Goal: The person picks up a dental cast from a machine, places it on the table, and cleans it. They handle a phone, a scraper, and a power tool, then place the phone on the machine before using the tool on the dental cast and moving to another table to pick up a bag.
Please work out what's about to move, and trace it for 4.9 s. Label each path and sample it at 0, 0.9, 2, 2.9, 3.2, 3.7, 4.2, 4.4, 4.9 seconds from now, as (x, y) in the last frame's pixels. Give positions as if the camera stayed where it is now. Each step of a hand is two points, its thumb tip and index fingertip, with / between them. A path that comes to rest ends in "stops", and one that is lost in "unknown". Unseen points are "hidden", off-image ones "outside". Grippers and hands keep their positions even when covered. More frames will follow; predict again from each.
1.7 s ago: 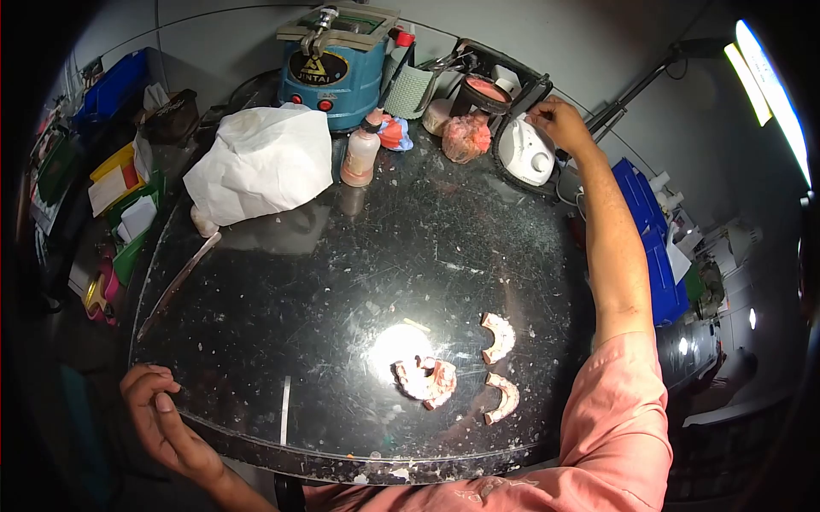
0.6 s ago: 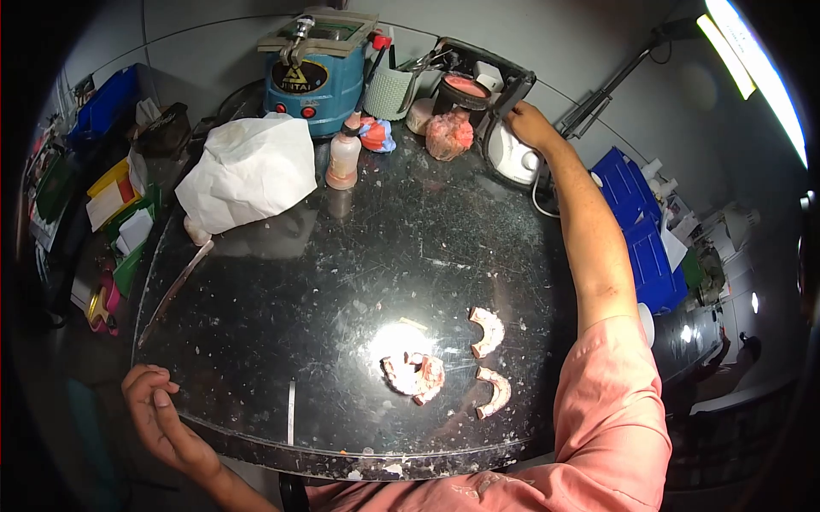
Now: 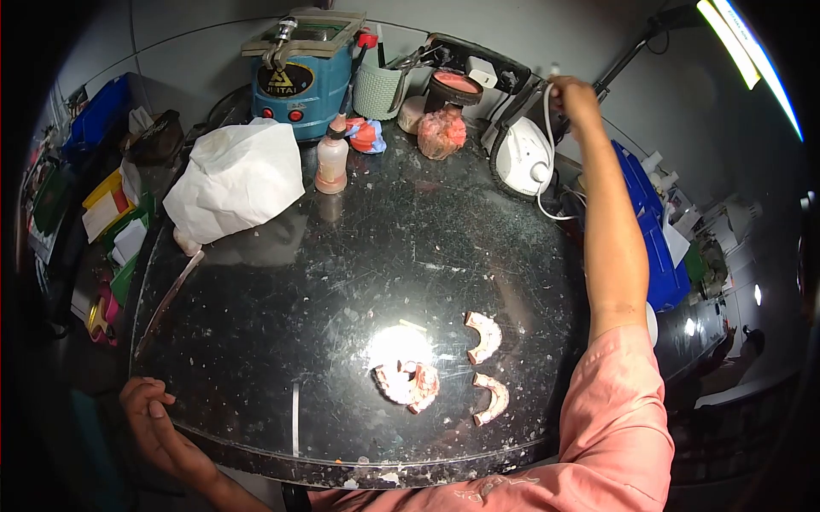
white charging cable: (551, 143) (531, 184) (530, 187) (529, 193) (530, 195) (527, 199) (516, 189) stops
right hand: (554, 79)/(545, 81) (502, 86)/(504, 86) (500, 89)/(504, 94) (497, 94)/(499, 98) (500, 90)/(503, 95) (502, 93)/(503, 94) (497, 92)/(500, 92) (496, 93)/(497, 91) (490, 95)/(495, 96)

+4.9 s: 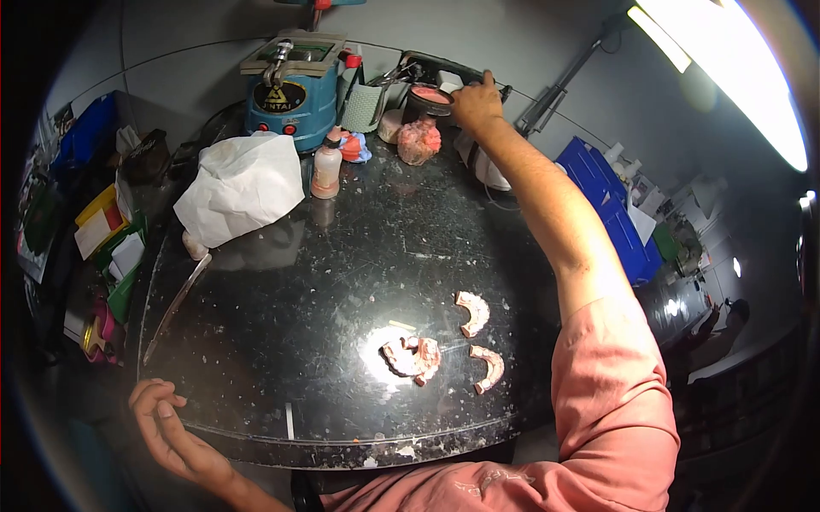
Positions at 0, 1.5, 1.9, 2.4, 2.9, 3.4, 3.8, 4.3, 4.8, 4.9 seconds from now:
white charging cable: (487, 189) (543, 53) (557, 93) (516, 190) (528, 197) stops
left hand: (161, 407)/(166, 387) (178, 384)/(185, 377) (178, 385)/(185, 377) (184, 385)/(189, 379) outside (509, 501)/(505, 486) (483, 495)/(491, 469) (499, 494)/(502, 484) (505, 489)/(504, 476) (502, 486)/(502, 473)
right hand: (459, 105)/(464, 105) (608, 84)/(593, 80) (583, 99)/(580, 98) (552, 180)/(560, 184) (564, 462)/(554, 456) (502, 509)/(507, 501) (499, 511)/(500, 502) (500, 486)/(510, 462) outside/(518, 504) outside/(532, 509)

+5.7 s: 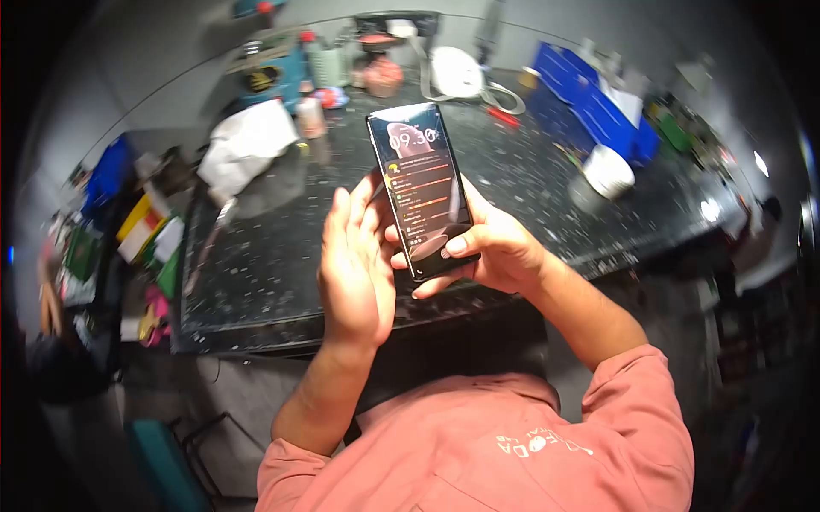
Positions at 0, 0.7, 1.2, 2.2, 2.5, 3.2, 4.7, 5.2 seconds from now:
black smartphone: (422, 189) (398, 132) (397, 129) (397, 129) (391, 119) (257, 113) (247, 46) (252, 40)
left hand: (336, 194)/(390, 171) (359, 96)/(365, 90) (337, 82)/(363, 79) (357, 79)/(363, 79) (338, 86)/(374, 95) (194, 113)/(252, 83) (232, 278)/(219, 252) (239, 279)/(228, 252)
right hand: (457, 247)/(417, 175) (418, 139)/(386, 126) (419, 148)/(386, 123) (415, 182)/(383, 126) (406, 159)/(381, 112) (268, 137)/(266, 113) (264, 47)/(277, 42) (283, 43)/(273, 23)

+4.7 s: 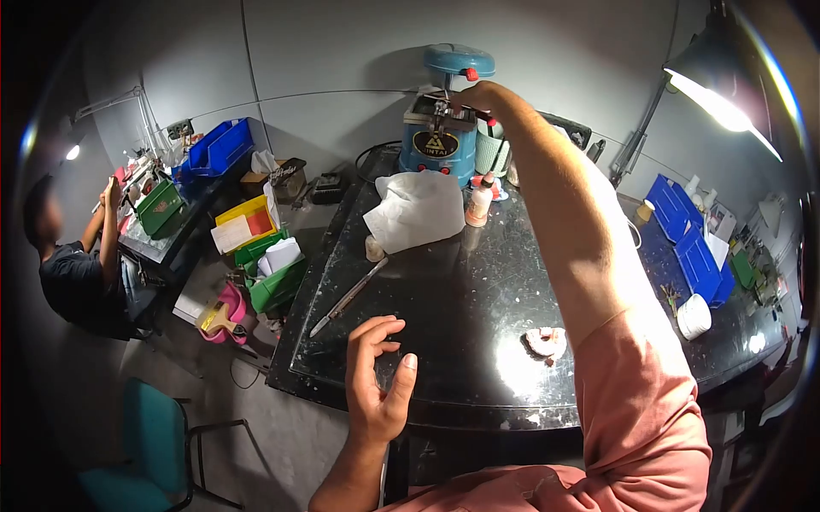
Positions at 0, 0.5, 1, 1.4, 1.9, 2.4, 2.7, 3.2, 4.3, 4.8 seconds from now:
horseshoe-shaped dental cast: (545, 344) (545, 344) (545, 344) (545, 344) (545, 344) (545, 344) (545, 344) (566, 306) (546, 290) (547, 292)
horseshoe-shaped dental cast: (584, 316) (584, 316) (584, 316) (584, 316) (584, 316) (584, 316) (587, 312) (595, 304) (604, 306) (604, 306)
gray rotary handpiece with cord: (596, 151) (596, 151) (596, 151) (596, 151) (596, 151) (596, 151) (596, 151) (596, 151) (593, 159) (646, 138)
left hand: (412, 358)/(399, 326) (418, 361)/(406, 328) (427, 354)/(412, 325) (403, 346)/(400, 324) (570, 290)/(567, 303) (558, 246)/(552, 251) (562, 359)/(562, 320) (568, 325)/(564, 294) (540, 303)/(535, 277) (538, 304)/(533, 279)
right hand: (452, 113)/(460, 112) (468, 116)/(454, 87) (460, 116)/(448, 106) (516, 114)/(516, 80) (632, 270)/(626, 252) (636, 278)/(633, 269) (611, 320)/(607, 306) (617, 306)/(610, 299) (589, 175)/(585, 167) (639, 144)/(642, 143)

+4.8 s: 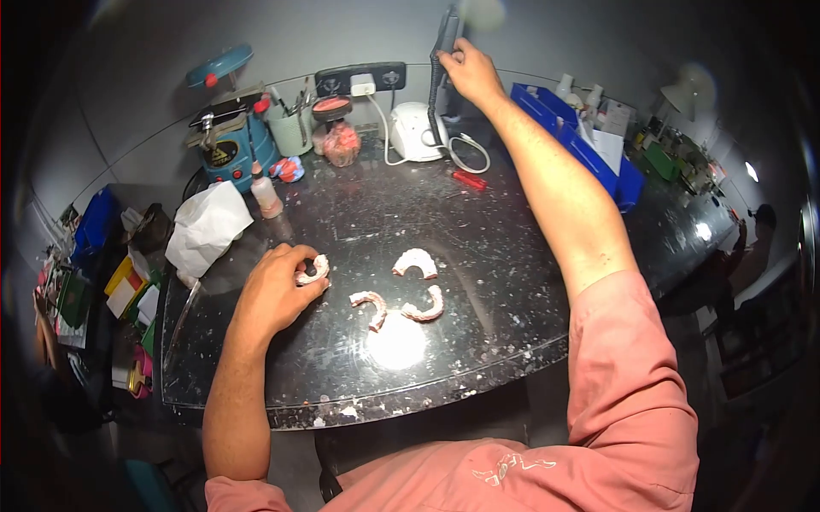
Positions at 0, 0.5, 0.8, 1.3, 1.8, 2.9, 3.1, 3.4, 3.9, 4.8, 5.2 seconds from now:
white charging cable: (454, 150) (454, 150) (454, 150) (454, 150) (475, 55) (517, 111) (508, 96) (500, 130) (481, 152) (481, 152) (469, 164)
horseshoe-shaped dental cast: (316, 273) (321, 274) (324, 270) (331, 268) (339, 266) stops
gray rotary handpiece with cord: (446, 45) (611, 52) (694, 81) (587, 129) (517, 227) (496, 269) (487, 270) (494, 271) (539, 229) (436, 241) (443, 244)
left hand: (322, 286)/(312, 259) (334, 287)/(323, 260) (335, 283)/(325, 255) (427, 206)/(413, 161) (459, 65)/(450, 74) (552, 156)/(558, 124) (559, 145)/(550, 121) (527, 173)/(518, 164) (471, 144)/(460, 142) (412, 210)/(413, 230) (424, 211)/(407, 228)
right hand: (437, 54)/(450, 52) (622, 19)/(635, 16) (685, 51)/(676, 58) (601, 117)/(564, 112) (505, 223)/(517, 229) (490, 285)/(486, 280) (485, 283)/(482, 280) (487, 284)/(478, 283) (519, 210)/(489, 220) (486, 119)/(484, 126) (499, 144)/(509, 134)

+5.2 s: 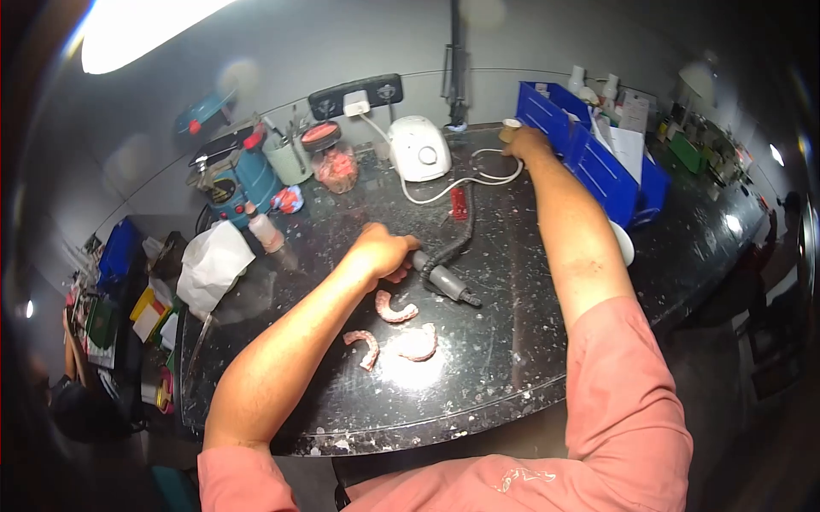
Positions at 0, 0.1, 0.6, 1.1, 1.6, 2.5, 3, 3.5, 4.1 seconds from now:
white charging cable: (477, 177) (476, 178) (440, 112) (298, 173) (299, 177) (303, 175) (300, 175) stops
black smartphone: (218, 146) (218, 146) (218, 146) (224, 144) (238, 140) (234, 141) (229, 144) (222, 144) (223, 148)
gray rotary handpiece with cord: (438, 276) (439, 275) (400, 282) hidden hidden hidden hidden hidden hidden
left hand: (419, 240)/(404, 259) (417, 240)/(381, 236) (234, 220)/(229, 220) (197, 154)/(188, 141) (221, 143)/(221, 146) (212, 136)/(215, 151) (187, 144)/(197, 149) (182, 161)/(188, 162) (185, 165)/(190, 164)
right hand: (507, 152)/(518, 139) (509, 151)/(518, 139) (411, 18)/(407, 9) (256, 124)/(257, 120) (259, 125)/(269, 117) (254, 137)/(270, 126) (257, 133)/(275, 119) (252, 128)/(263, 114) (247, 129)/(258, 119)

